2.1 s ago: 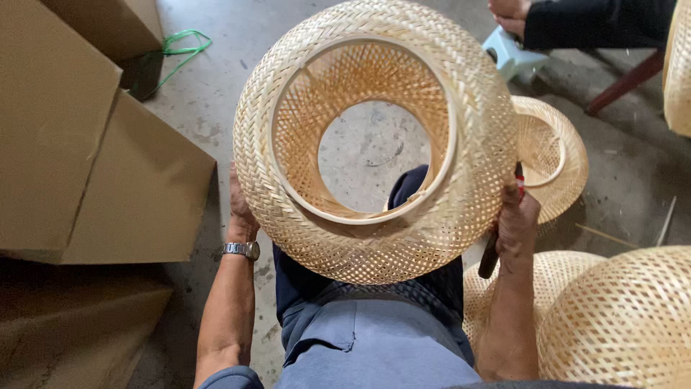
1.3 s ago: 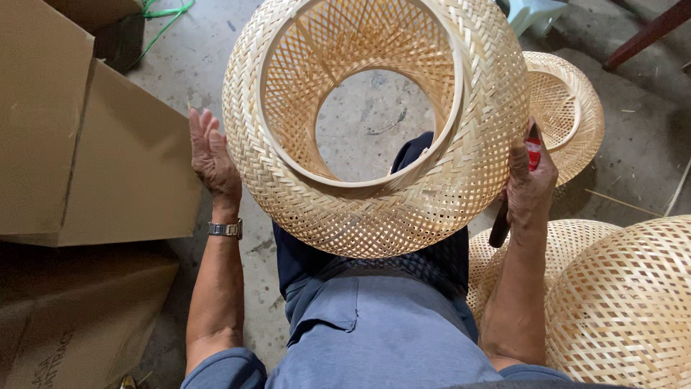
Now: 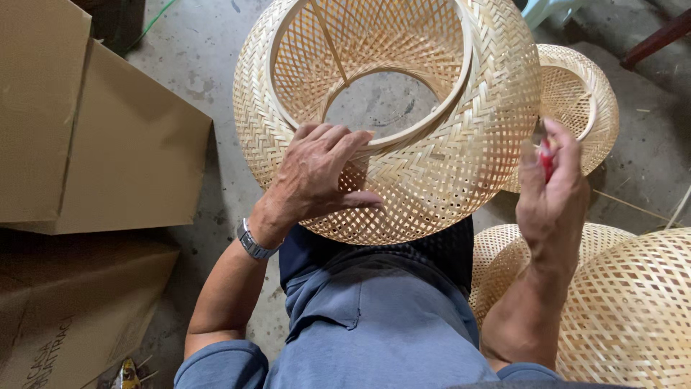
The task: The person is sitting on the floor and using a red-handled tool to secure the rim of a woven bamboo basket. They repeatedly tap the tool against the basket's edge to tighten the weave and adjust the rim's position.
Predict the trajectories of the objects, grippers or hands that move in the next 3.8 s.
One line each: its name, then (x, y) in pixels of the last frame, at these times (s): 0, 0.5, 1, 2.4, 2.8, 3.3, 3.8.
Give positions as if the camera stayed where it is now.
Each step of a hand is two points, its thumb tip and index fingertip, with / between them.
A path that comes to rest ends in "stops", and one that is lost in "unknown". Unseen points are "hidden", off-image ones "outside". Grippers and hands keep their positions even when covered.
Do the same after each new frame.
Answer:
woven bamboo basket: (387, 104) (389, 108) (389, 105) (378, 106) (378, 105) (405, 109) (404, 129)
long knife with red band: (547, 168) (521, 193) (523, 191) (524, 114) (522, 109) (531, 3) (606, 143)
left hand: (385, 211)/(367, 134) (388, 226)/(363, 154) (369, 177)/(367, 154) (361, 224)/(371, 195) (365, 229)/(367, 197) (369, 201)/(357, 187) (402, 115)/(385, 117)
right hand: (532, 150)/(542, 127) (464, 192)/(514, 144) (465, 190)/(515, 141) (464, 91)/(489, 71) (481, 78)/(493, 74) (465, 6)/outside (580, 120)/(596, 126)

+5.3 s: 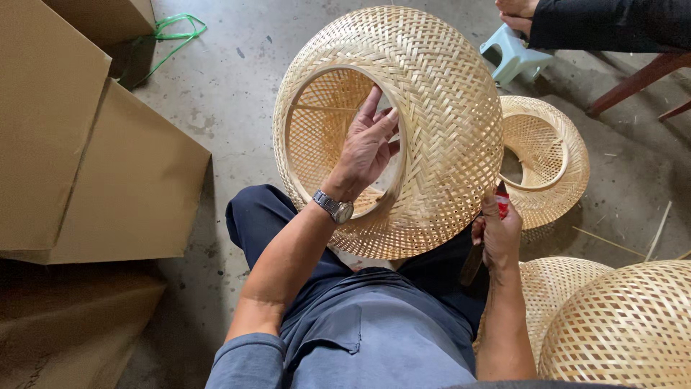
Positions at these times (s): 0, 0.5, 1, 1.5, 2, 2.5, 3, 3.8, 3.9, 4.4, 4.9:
woven bamboo basket: (389, 133) (392, 132) (391, 118) (399, 134) (414, 149) (407, 147) (402, 147) (395, 145) (395, 145) (387, 143) (388, 142)
long knife with red band: (489, 231) (491, 229) (488, 238) (531, 190) (561, 156) (556, 158) (543, 166) (549, 185) (549, 183) (544, 194) (547, 190)
left hand: (392, 114)/(383, 82) (391, 113)/(383, 83) (398, 114)/(395, 84) (408, 152)/(406, 115) (413, 178)/(419, 154) (418, 179)/(424, 157) (417, 175)/(421, 150) (408, 171)/(412, 170) (411, 175)/(414, 170) (419, 178)/(419, 165) (418, 178)/(419, 167)
right hand: (490, 194)/(483, 206) (492, 193)/(485, 207) (479, 204)/(479, 206) (492, 165)/(490, 159) (463, 175)/(473, 163) (461, 174)/(478, 166) (465, 170)/(463, 153) (448, 187)/(459, 153) (453, 184)/(462, 147) (447, 190)/(439, 147) (455, 182)/(437, 145)

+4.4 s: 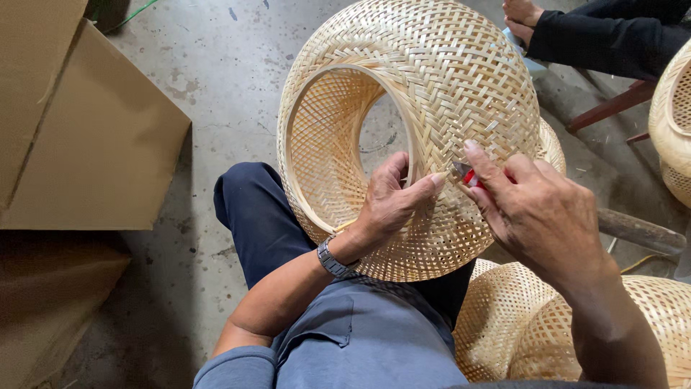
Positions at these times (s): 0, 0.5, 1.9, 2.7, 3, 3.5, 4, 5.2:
long knife with red band: (567, 211) (565, 208) (564, 204) (591, 148) (547, 215) (542, 216) (566, 199) (596, 129)
left hand: (437, 179)/(436, 165) (436, 179)/(435, 167) (431, 182)/(430, 168) (424, 172)/(426, 163) stops
right hand: (467, 195)/(466, 150) (473, 188)/(460, 148) (454, 198)/(439, 156) (549, 132)/(589, 83) (466, 196)/(471, 142) (452, 193)/(448, 156) (484, 177)/(479, 135) (522, 121)/(507, 90)

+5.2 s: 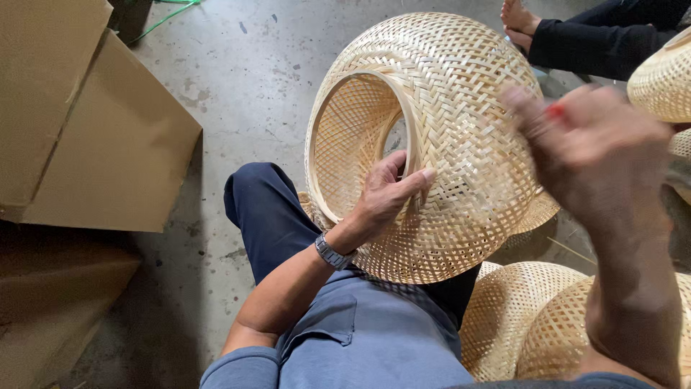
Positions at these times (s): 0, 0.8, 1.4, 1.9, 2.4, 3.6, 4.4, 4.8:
woven bamboo basket: (424, 147) (406, 133) (408, 134) (408, 134) (404, 130) (408, 135) (418, 137) (416, 137)
long knife with red band: (599, 132) (544, 220) (552, 212) (550, 204) (519, 211) (583, 161) (563, 199) (563, 194)
left hand: (428, 173)/(434, 165) (430, 160)/(432, 134) (436, 168)/(436, 141) (432, 165)/(433, 138) (441, 169)/(439, 142) (436, 171)/(437, 144) (448, 187)/(450, 154) (446, 187)/(447, 147)
right hand: (527, 123)/(511, 93) (488, 186)/(506, 138) (463, 188)/(469, 136) (462, 190)/(450, 151) (453, 183)/(461, 129) (550, 115)/(573, 82) (468, 182)/(461, 132) (460, 184)/(448, 147)

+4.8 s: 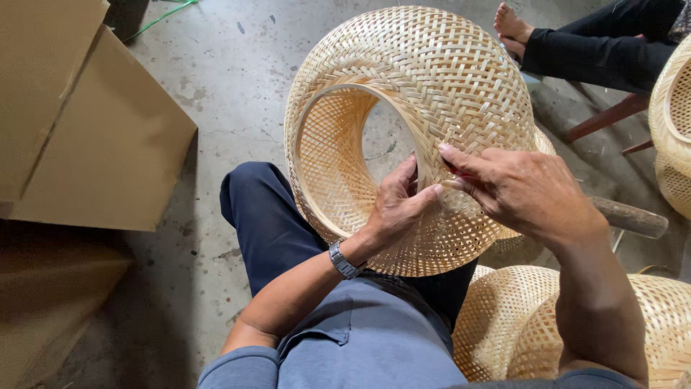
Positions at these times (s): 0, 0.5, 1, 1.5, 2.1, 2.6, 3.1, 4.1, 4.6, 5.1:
long knife with red band: (553, 197) (554, 189) (549, 197) (549, 175) (525, 221) (501, 245) (526, 224) (550, 198) (573, 193) (562, 195)
left hand: (440, 190)/(440, 150) (440, 188)/(441, 154) (440, 189)/(441, 152) (440, 189)/(441, 154) (416, 159)/(423, 133) (424, 134)/(425, 104) (417, 119)/(429, 110) (417, 147)/(421, 163) (422, 173)/(425, 181) (423, 187)/(417, 196)
right hand: (453, 187)/(442, 151) (478, 155)/(475, 113) (464, 168)/(460, 123) (490, 125)/(491, 95) (528, 168)/(516, 182) (509, 209)/(515, 187) (531, 180)/(522, 158) (501, 163)/(514, 119) (479, 184)/(483, 169) (461, 207)/(487, 198)

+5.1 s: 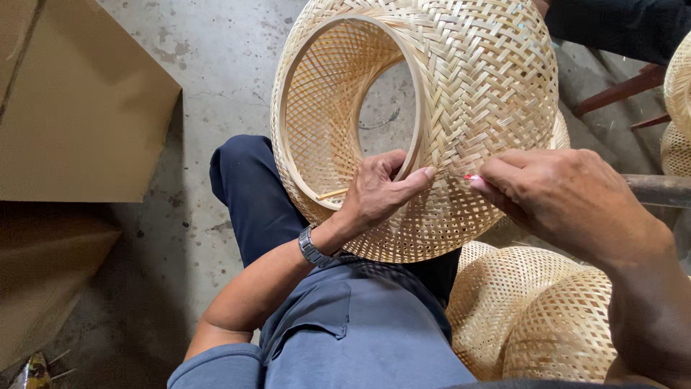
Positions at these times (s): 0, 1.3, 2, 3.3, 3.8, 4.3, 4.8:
long knife with red band: (583, 186) (570, 216) (534, 239) (582, 174) (575, 157) (571, 112) (590, 121)
left hand: (429, 172)/(422, 180) (430, 170)/(429, 173) (426, 159)/(425, 164) (429, 160)/(427, 159) (432, 163)/(423, 162) stops
right hand: (470, 195)/(498, 186) (487, 182)/(492, 181) (454, 183)/(470, 166) (464, 172)/(481, 162) (468, 162)/(477, 157) (465, 157)/(488, 149) (524, 115)/(535, 111)

